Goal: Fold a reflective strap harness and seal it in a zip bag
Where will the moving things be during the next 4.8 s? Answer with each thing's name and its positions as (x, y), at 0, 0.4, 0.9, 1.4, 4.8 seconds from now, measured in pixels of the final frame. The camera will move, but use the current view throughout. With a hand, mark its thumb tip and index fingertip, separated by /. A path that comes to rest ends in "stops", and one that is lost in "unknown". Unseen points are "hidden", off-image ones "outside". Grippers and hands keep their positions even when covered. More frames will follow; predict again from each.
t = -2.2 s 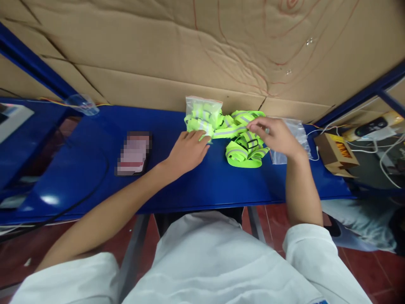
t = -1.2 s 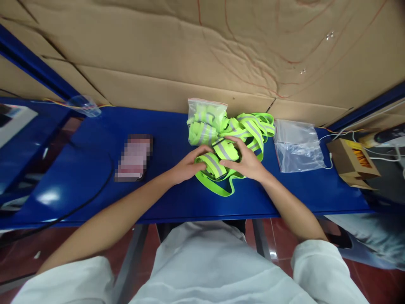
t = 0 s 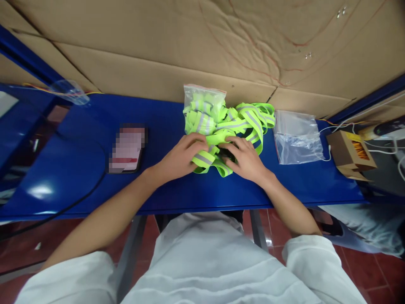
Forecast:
neon green reflective strap harness: (214, 154) (212, 145) (209, 152) (209, 155) (241, 197)
left hand: (197, 157)/(206, 151) (217, 161)/(215, 150) (215, 161)/(213, 153) (213, 166)/(212, 160) unknown
right hand: (224, 157)/(220, 147) (222, 161)/(213, 149) (222, 159)/(211, 150) (218, 161)/(210, 143) outside/(388, 101)

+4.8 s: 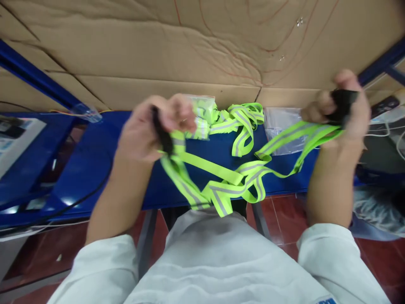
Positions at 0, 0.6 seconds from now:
neon green reflective strap harness: (231, 179) (234, 166)
right hand: (342, 86)/(337, 87) (245, 87)/(226, 100)

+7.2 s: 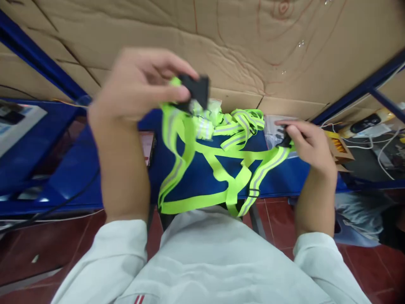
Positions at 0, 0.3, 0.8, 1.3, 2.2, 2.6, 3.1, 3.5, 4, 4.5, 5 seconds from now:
neon green reflective strap harness: (221, 165) (223, 153) (219, 139) (229, 133) (228, 131) (228, 132) (227, 134) (225, 136) (222, 139) (218, 143) (218, 143)
left hand: (189, 96)/(195, 74) (232, 111)/(231, 95) (228, 90)/(222, 73) unknown
right hand: (287, 128)/(276, 129) (249, 101)/(246, 95) (235, 79)/(230, 62) (241, 69)/(235, 87) (234, 71)/(224, 83) (232, 73)/(226, 83) (232, 76)/(225, 86) (224, 78)/(220, 100) (236, 78)/(237, 88) (233, 78)/(232, 83) (215, 111)/(212, 91)

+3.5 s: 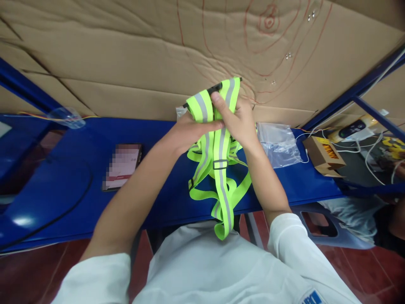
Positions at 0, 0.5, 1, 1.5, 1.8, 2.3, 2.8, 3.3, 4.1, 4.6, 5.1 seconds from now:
neon green reflective strap harness: (216, 152) (212, 156) (209, 160) (209, 161) (217, 145) (212, 158) (211, 158) (218, 142) (202, 148) (216, 152) (221, 134)
left hand: (227, 122)/(224, 106) (228, 143)/(229, 119) (230, 145)/(231, 141) (225, 145)/(226, 138) (235, 145)/(242, 137) (230, 147)/(232, 145) (228, 155)/(230, 144) (233, 154)/(235, 146) (227, 149)/(226, 148) (218, 158)/(235, 145) (233, 158)/(238, 145)
right hand: (211, 93)/(209, 113) (224, 94)/(226, 102) (221, 93)/(221, 96) (203, 129)/(200, 106) (225, 97)/(224, 102) (217, 105)/(212, 102) (205, 132)/(209, 125) (220, 102)/(223, 116) (207, 129)/(204, 123) (210, 136)/(207, 113) (221, 108)/(223, 110)

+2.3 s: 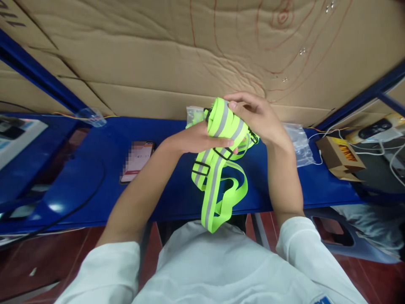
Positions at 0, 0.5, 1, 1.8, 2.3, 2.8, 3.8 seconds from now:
neon green reflective strap harness: (220, 156) (219, 156) (226, 140) (210, 146) (224, 150) (230, 132) (230, 133)
left hand: (238, 146)/(240, 143) (236, 153)/(238, 142) (241, 152)/(243, 145) (235, 147)/(234, 147) (226, 156)/(243, 144) (241, 156)/(246, 143) (241, 153)/(238, 147)
right hand: (226, 103)/(221, 101) (214, 130)/(218, 124) (229, 101)/(232, 114) (216, 127)/(213, 121) (219, 134)/(216, 111) (230, 106)/(233, 108) (233, 102)/(233, 100)

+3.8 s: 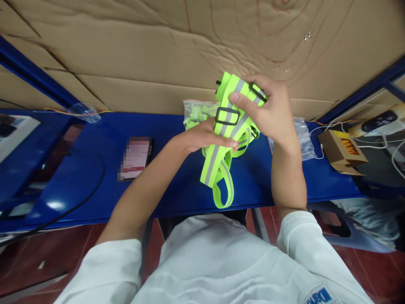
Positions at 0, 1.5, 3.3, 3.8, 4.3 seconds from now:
neon green reflective strap harness: (229, 127) (213, 125) (224, 117) (221, 122) (223, 113)
left hand: (241, 148)/(238, 141) (227, 136)/(229, 119) (221, 151)/(228, 146) (231, 145)/(236, 142) (231, 135)/(229, 132)
right hand: (232, 92)/(232, 91) (215, 121)/(213, 76) (226, 84)/(219, 98) (224, 94)/(218, 104) unknown

